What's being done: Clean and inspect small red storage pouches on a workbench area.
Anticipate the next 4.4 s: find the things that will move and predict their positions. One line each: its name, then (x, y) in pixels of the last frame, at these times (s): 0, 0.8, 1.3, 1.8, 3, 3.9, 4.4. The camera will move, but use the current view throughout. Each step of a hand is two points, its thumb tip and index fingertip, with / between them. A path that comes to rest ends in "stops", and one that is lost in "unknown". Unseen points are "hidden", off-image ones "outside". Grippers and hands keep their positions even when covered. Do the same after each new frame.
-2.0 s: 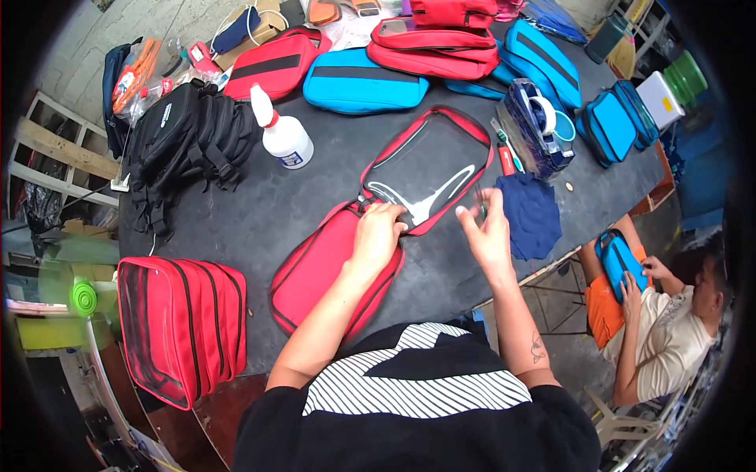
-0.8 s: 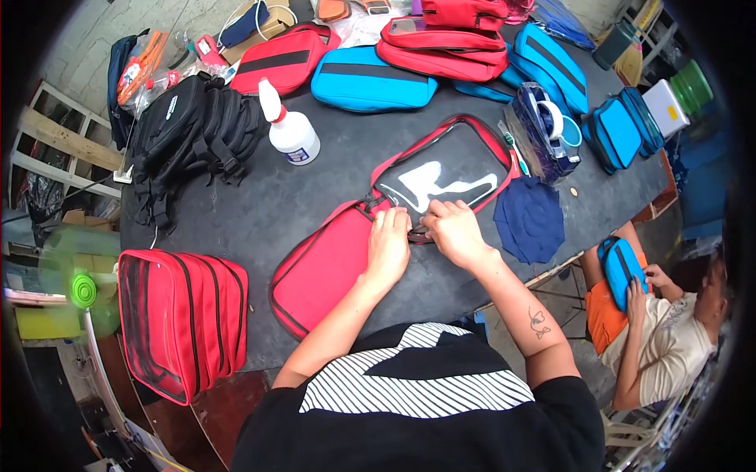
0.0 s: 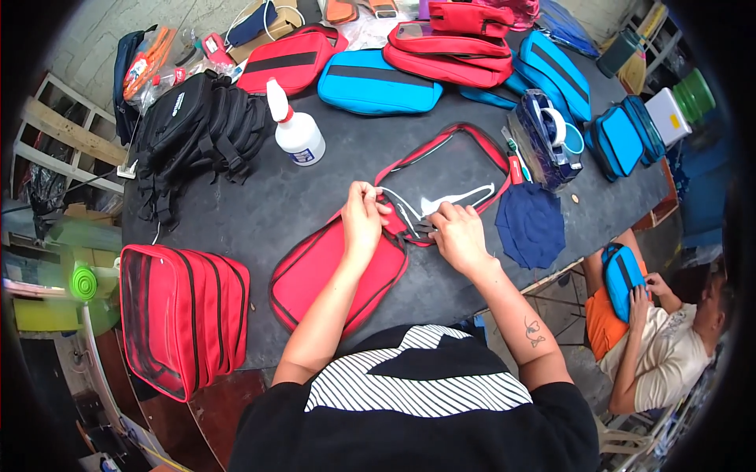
red pouch with clear lid: (387, 224) (388, 221) (386, 222) (387, 224) (388, 221) (388, 217) (404, 180)
teal thread snips: (424, 228) (398, 206) (394, 207) (393, 205) (391, 197) (502, 224) (502, 224)
left hand: (374, 190)/(375, 193) (380, 194)/(379, 192) (382, 199)/(382, 195) (376, 195)/(377, 196) (374, 195)/(374, 191) (383, 180)/(358, 160) (387, 145)/(388, 125)
right hand: (434, 236)/(436, 223) (405, 216)/(410, 208) (401, 214)/(406, 210) (398, 210)/(406, 208) (391, 203)/(400, 199) (509, 163)/(519, 159) (491, 173)/(499, 157)

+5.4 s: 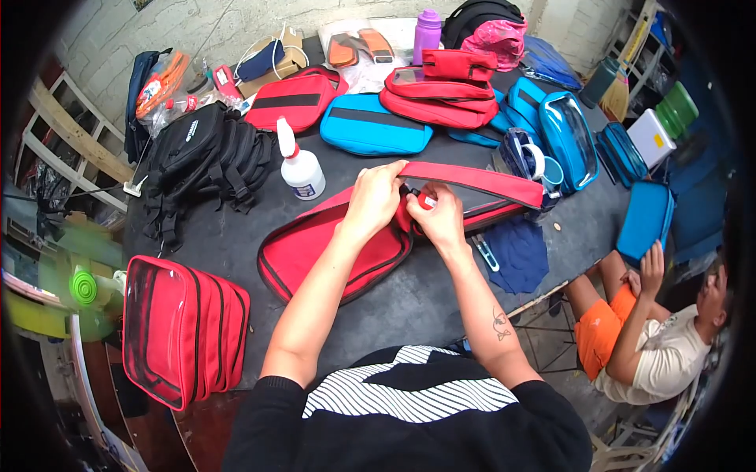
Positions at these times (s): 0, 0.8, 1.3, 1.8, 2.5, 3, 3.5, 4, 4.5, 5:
red pouch with clear lid: (399, 215) (379, 223) (378, 222) (376, 224) (390, 217) (397, 214) (381, 228) stops
teal thread snips: (487, 254) (487, 254) (487, 254) (487, 254) (487, 254) (487, 254) (487, 254) (486, 249) (485, 246) (440, 211)
red lighter: (425, 199) (410, 240) (405, 234) (425, 238) (416, 223) (431, 207) (416, 210) (493, 202) (496, 212) (496, 212)
left hand: (399, 178)/(405, 164) (378, 191)/(376, 179) (380, 191)/(375, 177) (378, 197)/(376, 178) (397, 177)/(375, 175) (400, 173)/(380, 174) (391, 189)/(379, 184) (385, 230)/(384, 226) stops
right hand: (409, 198)/(424, 193) (400, 244)/(415, 233) (395, 235)/(410, 227) (411, 240)/(428, 233) (402, 219)/(420, 215) (408, 211)/(430, 202) (401, 211)/(400, 213) (485, 202)/(501, 190) (485, 254)/(493, 243) (428, 209)/(438, 197)

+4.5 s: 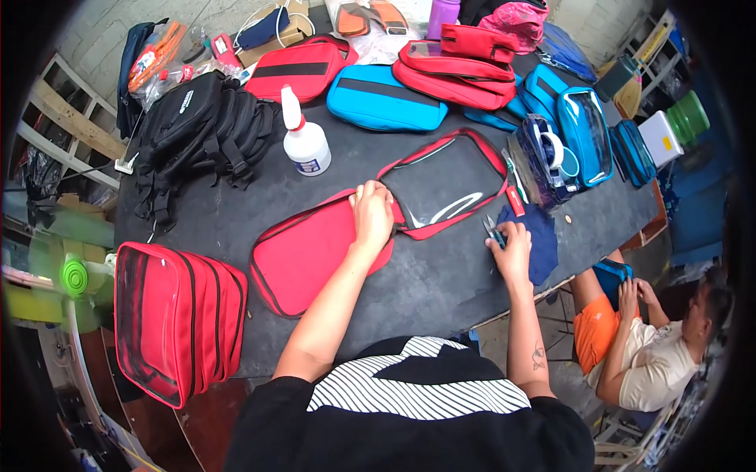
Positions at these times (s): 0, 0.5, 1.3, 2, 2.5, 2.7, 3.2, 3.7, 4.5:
teal thread snips: (495, 232) (455, 196) hidden hidden hidden hidden hidden (517, 207) (445, 209)
left hand: (387, 201)/(386, 201) (390, 205)/(387, 206) (388, 212)/(384, 210) (390, 215)/(391, 216) (388, 213)/(389, 211) (389, 211)/(388, 206) (389, 206)/(388, 207) (480, 277)/(492, 267) (369, 184)/(361, 186)
right hand: (494, 241)/(502, 230) (441, 192)/(451, 180) (412, 216)/(416, 214) (416, 220)/(419, 218) (413, 221)/(417, 220) (413, 214)/(417, 213) (406, 212)/(410, 210) (510, 210)/(521, 200) (420, 219)/(436, 197)

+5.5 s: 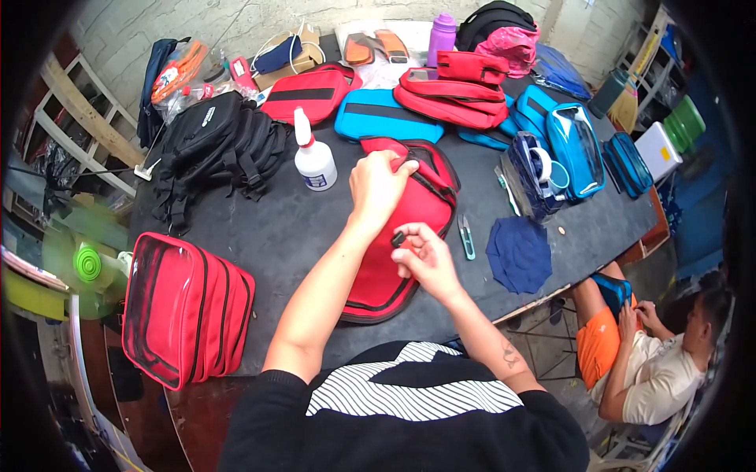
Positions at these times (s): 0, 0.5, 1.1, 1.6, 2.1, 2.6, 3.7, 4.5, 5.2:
red pouch with clear lid: (408, 206) (419, 193) (427, 195) (421, 199) (420, 199) (420, 199) (405, 220) stops
teal thread snips: (467, 238) hidden hidden hidden hidden hidden (483, 213) (413, 233) (407, 229)
red lighter: (400, 240) (427, 220) (454, 199) (443, 207) (441, 209) (439, 209) hidden (489, 221) (489, 221)
left hand: (409, 162)/(387, 160) (391, 177)/(391, 194) (401, 179)/(394, 202) (396, 185)/(393, 206) (395, 187)/(392, 207) (394, 189)/(392, 206) (383, 233)/(386, 225) (386, 231)/(387, 227) (388, 234)/(390, 230)
right hand: (427, 221)/(437, 201) (442, 183)/(449, 178) (444, 188)/(461, 189) (429, 197)/(447, 198) (430, 200)/(445, 201) (428, 203)/(443, 202) (491, 214)/(489, 209) (420, 239)/(422, 224) (417, 229)/(416, 230)

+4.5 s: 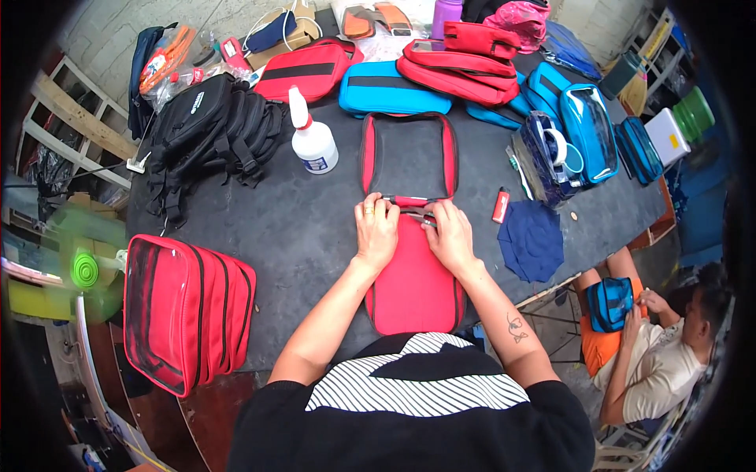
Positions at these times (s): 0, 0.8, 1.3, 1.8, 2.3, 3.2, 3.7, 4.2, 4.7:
teal thread snips: (422, 218) (414, 214) (405, 211) (460, 210) (507, 211) (418, 240) stops
left hand: (393, 215)/(394, 211) (395, 219)/(397, 215) (382, 217)/(384, 217) (381, 227)/(383, 225) (306, 280)/(302, 283) (388, 207)/(395, 200) (393, 213)/(394, 200) (389, 211)/(398, 198) (396, 212)/(396, 210)
right hand: (429, 225)/(431, 209) (425, 214)/(425, 215) (421, 214)/(417, 210) (403, 216)/(400, 208) (504, 218)/(512, 205) (426, 243)/(413, 221) stops

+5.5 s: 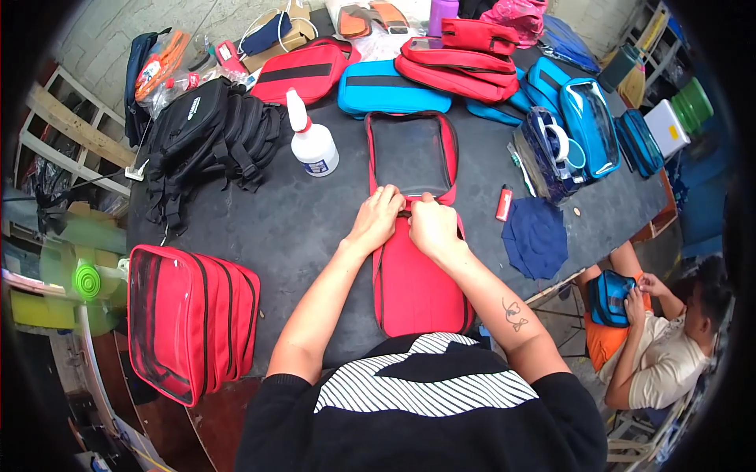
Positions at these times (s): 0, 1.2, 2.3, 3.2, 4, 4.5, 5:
red pouch with clear lid: (415, 205) (412, 205) (410, 207) (412, 206) (433, 206) (451, 203) (426, 123)
teal thread snips: hidden hidden hidden (503, 175) (484, 157) (484, 157) hidden
green and white toothbrush: (522, 171) (522, 171) (522, 171) (522, 171) (501, 223) (493, 199) (491, 116)
left hand: (395, 209)/(399, 205) (393, 199)/(393, 198) (385, 209)/(388, 204) (250, 382)/(232, 387) (389, 254)/(396, 226) (399, 268)/(419, 242) (388, 175)/(389, 145)
right hand: (414, 221)/(417, 215) (404, 220)/(411, 219) (403, 216)/(409, 216) (500, 187)/(508, 170) (497, 227)/(490, 204) (489, 177)/(476, 177) (479, 104)/(488, 88)

